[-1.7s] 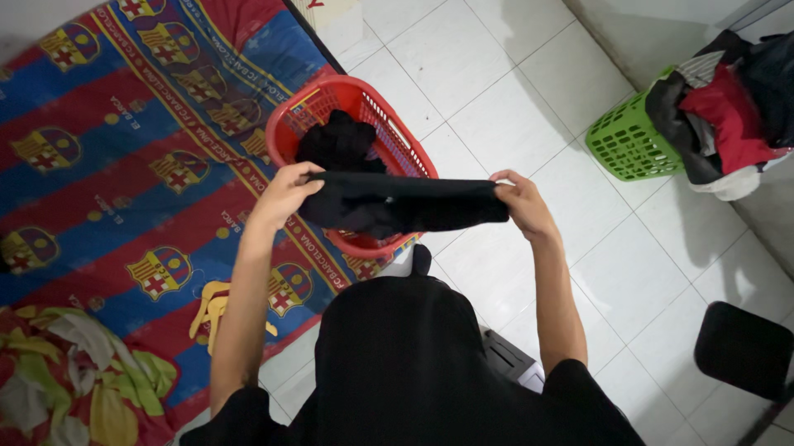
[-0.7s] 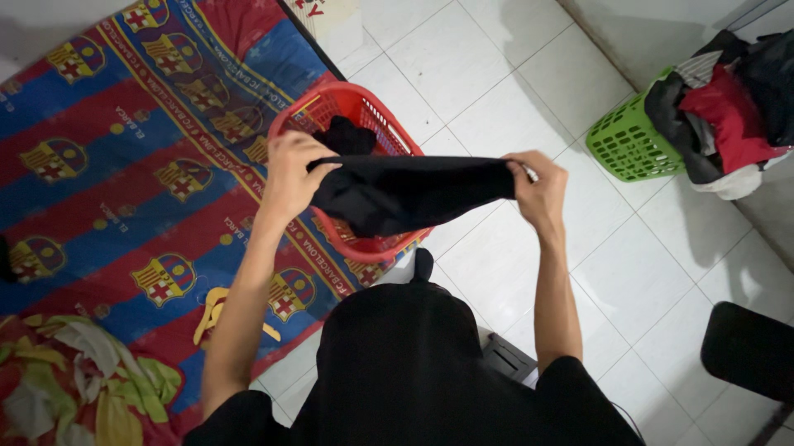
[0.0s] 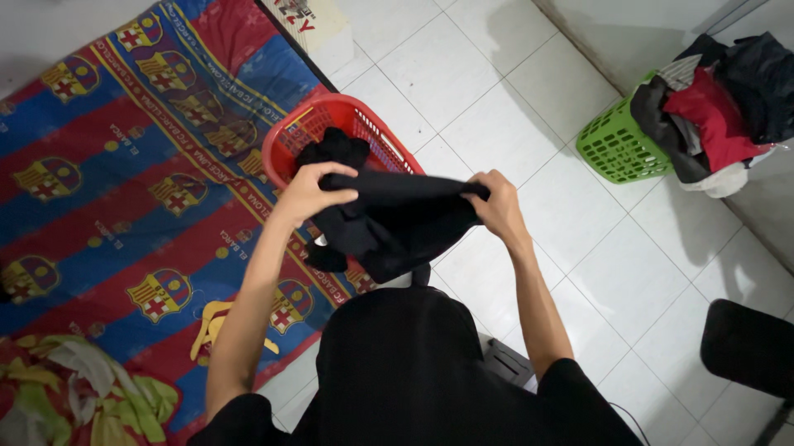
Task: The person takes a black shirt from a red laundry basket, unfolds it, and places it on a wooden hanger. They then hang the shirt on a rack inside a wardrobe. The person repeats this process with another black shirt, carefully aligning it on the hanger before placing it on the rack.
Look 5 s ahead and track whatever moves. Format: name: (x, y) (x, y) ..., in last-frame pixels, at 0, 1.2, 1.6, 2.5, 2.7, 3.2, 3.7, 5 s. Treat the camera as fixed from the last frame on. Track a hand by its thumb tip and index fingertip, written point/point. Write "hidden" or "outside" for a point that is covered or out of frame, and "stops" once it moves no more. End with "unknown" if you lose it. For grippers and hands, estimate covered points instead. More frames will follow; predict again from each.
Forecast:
black shirt with white round logo: (397, 221) (379, 229) (402, 221) (404, 201) (390, 205) (397, 223) (402, 216) (351, 216)
left hand: (348, 190)/(352, 178) (348, 185)/(353, 180) (398, 192)/(390, 188) (327, 154)/(334, 159) (317, 159)/(328, 164) (360, 192)/(352, 173) (396, 186)/(394, 189) (233, 178)/(246, 180)
right hand: (465, 194)/(469, 184) (428, 200)/(429, 204) (418, 203)/(422, 176) (483, 162)/(477, 172) (459, 197)/(464, 184) (429, 175)/(419, 186) (438, 205)/(439, 187) (444, 182)/(442, 174)

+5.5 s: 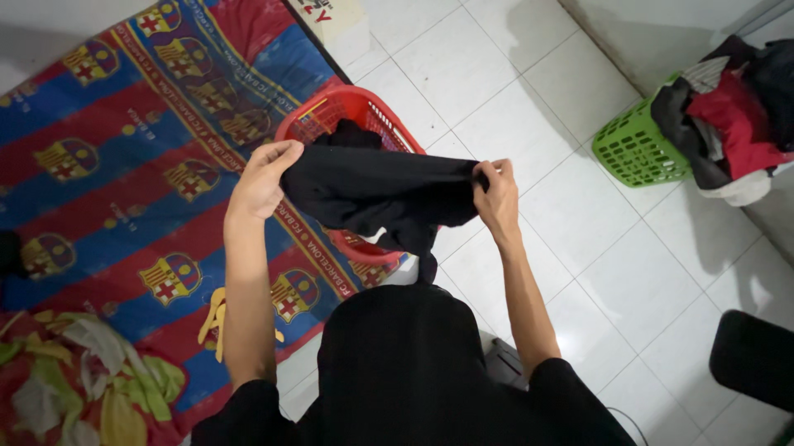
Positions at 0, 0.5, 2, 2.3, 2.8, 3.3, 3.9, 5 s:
black shirt with white round logo: (382, 192) (382, 189) (383, 200) (391, 193) (406, 204) (385, 200) (420, 202) (401, 195)
left hand: (298, 148)/(308, 150) (293, 156)/(298, 151) (265, 164)/(276, 164) (300, 168)/(300, 160) (324, 182)/(321, 175) (318, 153)/(323, 150) (350, 188)/(346, 178) (353, 177)/(347, 164)
right hand: (475, 182)/(476, 170) (494, 174)/(491, 165) (488, 189)/(487, 184) (484, 183)/(487, 174) (499, 174)/(499, 169) (470, 199)/(474, 187) (484, 174)/(479, 172) (470, 168)/(464, 160)

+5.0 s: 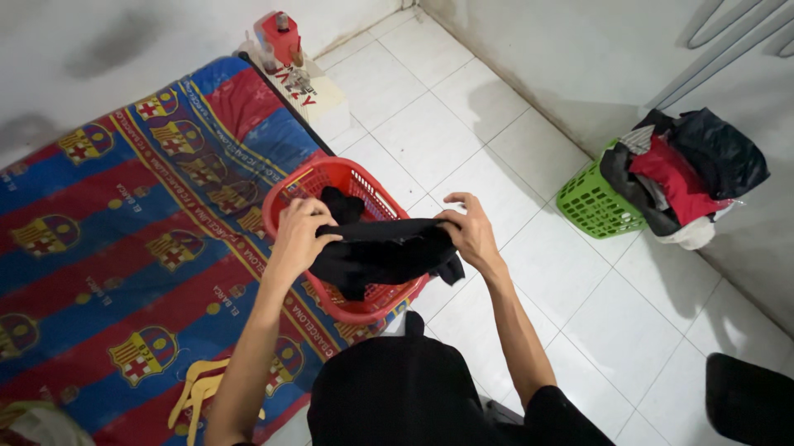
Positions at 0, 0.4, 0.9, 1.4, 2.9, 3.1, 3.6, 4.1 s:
black shirt with white round logo: (385, 251) (386, 251) (368, 257) (385, 245) (368, 241) (376, 246) (346, 261) (393, 249)
left hand: (340, 237)/(334, 225) (336, 215)/(340, 210) (342, 228)/(344, 203) (349, 212)/(343, 200) (312, 196)/(321, 195) (306, 203)/(315, 205) (350, 208)/(356, 212) (372, 260)/(354, 249)
right hand: (445, 224)/(440, 217) (446, 203)/(441, 200) (416, 241)/(422, 230) (423, 208)/(422, 208) (431, 222)/(427, 215) (450, 213)/(446, 209) (389, 229)/(387, 224) (407, 211)/(409, 219)

